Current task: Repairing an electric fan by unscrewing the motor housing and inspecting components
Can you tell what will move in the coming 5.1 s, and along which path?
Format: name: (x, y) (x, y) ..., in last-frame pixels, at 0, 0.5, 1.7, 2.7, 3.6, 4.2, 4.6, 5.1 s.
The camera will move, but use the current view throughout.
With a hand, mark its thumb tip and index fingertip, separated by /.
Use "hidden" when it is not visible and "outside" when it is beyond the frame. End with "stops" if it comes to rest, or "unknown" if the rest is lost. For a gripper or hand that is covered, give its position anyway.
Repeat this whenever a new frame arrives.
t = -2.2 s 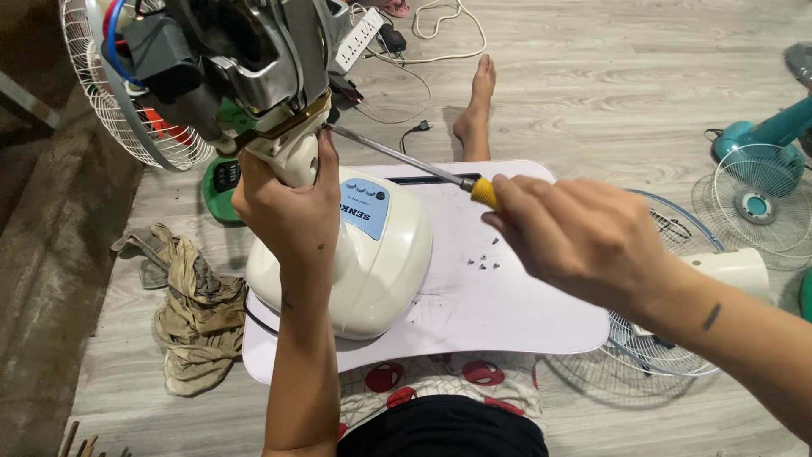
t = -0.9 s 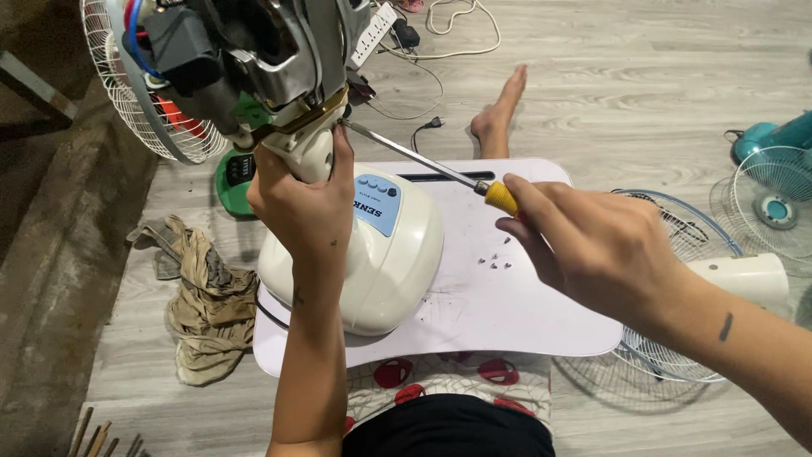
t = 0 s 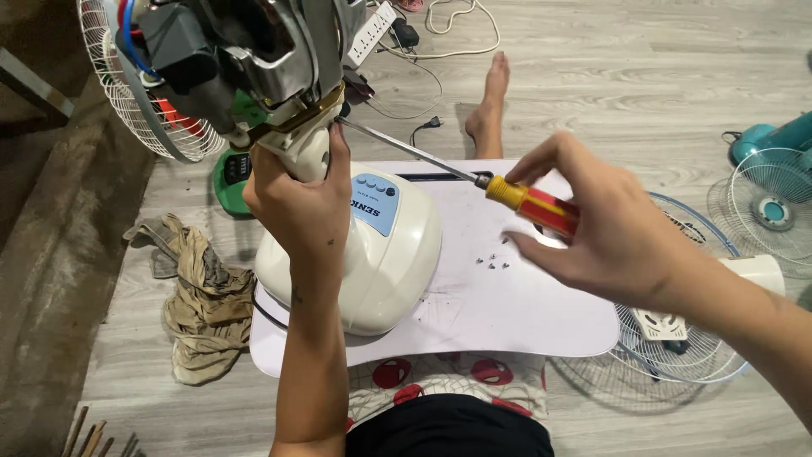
red and yellow screwdriver: (487, 184) (482, 194) (481, 184) (481, 191) (489, 188) (481, 202) stops
right hand: (517, 231)/(521, 176) (507, 221)/(487, 185) (512, 218)/(494, 184) (497, 238)/(492, 187) (509, 213)/(479, 210) (500, 215)/(461, 198) (497, 225)/(454, 176) (494, 223)/(451, 174)

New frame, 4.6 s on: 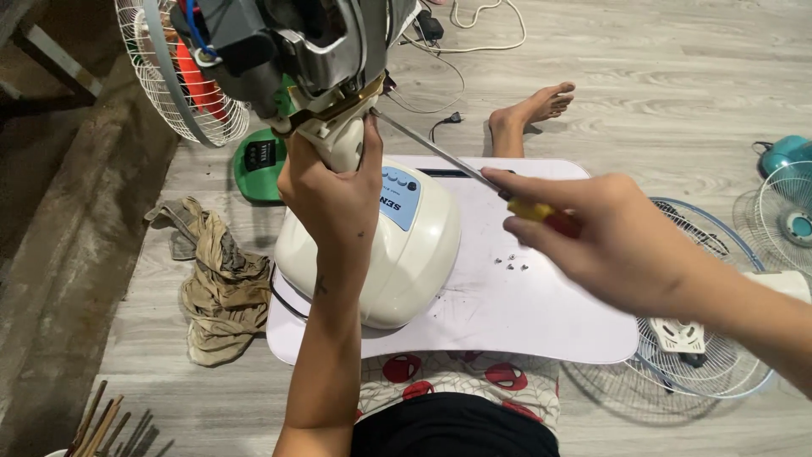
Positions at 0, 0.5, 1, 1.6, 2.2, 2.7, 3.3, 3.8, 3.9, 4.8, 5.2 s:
left hand: (368, 120)/(332, 112) (366, 121)/(330, 113) (363, 122)/(322, 110) (368, 123)/(329, 114) (368, 124)/(328, 115) (363, 124)/(325, 116) (365, 124)/(326, 116) (367, 123)/(328, 118) (367, 124)/(328, 119) (364, 128)/(323, 116) (363, 137)/(325, 113)
right hand: (519, 223)/(478, 173) (517, 222)/(475, 170) (520, 221)/(472, 163) (507, 223)/(475, 180) (520, 226)/(480, 179) (510, 222)/(477, 183) (539, 195)/(481, 164) (551, 177)/(475, 158) (547, 179)/(475, 159) (516, 248)/(492, 198) (502, 210)/(474, 126)

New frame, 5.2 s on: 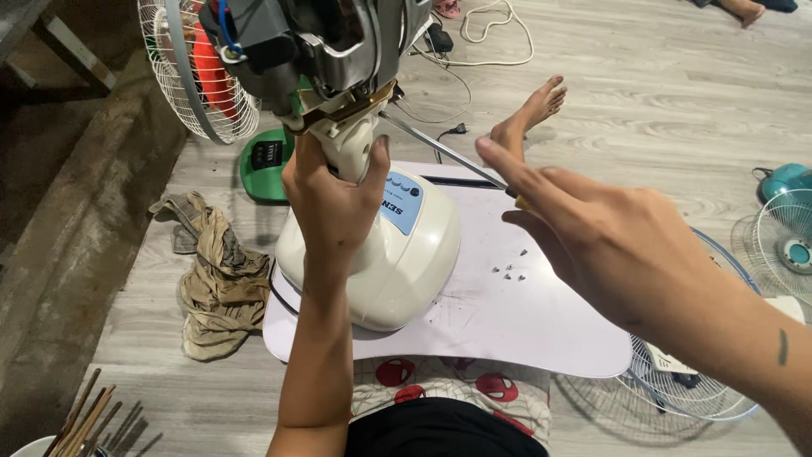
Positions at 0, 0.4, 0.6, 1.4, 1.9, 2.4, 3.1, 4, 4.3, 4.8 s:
left hand: (382, 142)/(346, 117) (370, 130)/(360, 99) (347, 125)/(355, 109) (349, 128)/(333, 113) (378, 141)/(359, 91) (378, 136)/(361, 111) (377, 141)/(362, 108) (375, 141)/(358, 119) (375, 142)/(356, 118) (368, 137)/(343, 112)
right hand: (515, 218)/(491, 136) (547, 244)/(527, 201) (528, 224)/(548, 197) (564, 238)/(647, 217) (562, 255)/(679, 251) (538, 245)/(589, 228) (548, 225)/(521, 187) (540, 224)/(521, 192) (550, 213)/(527, 179) (540, 234)/(534, 174)

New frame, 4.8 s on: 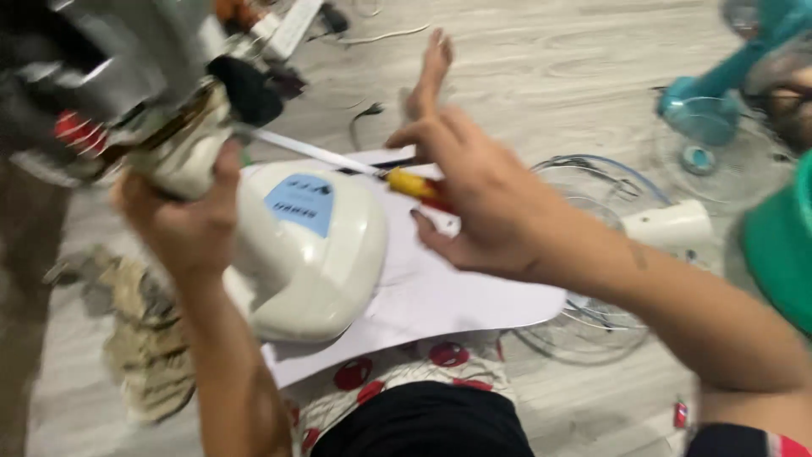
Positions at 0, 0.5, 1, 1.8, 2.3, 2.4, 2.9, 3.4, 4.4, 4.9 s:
left hand: (233, 145)/(194, 125) (207, 139)/(179, 119) (213, 138)/(165, 128) (234, 134)/(197, 121) (238, 130)/(209, 116) (239, 131)/(208, 116) (239, 134)/(204, 121) (236, 131)/(201, 116) (244, 140)/(204, 127) (242, 141)/(210, 129)
right hand: (427, 209)/(400, 151) (420, 213)/(417, 196) (437, 212)/(405, 186) (423, 211)/(409, 185) (435, 201)/(400, 175) (423, 210)/(402, 172) (444, 204)/(410, 175) (419, 206)/(506, 190) (462, 226)/(566, 182) (465, 215)/(565, 171)

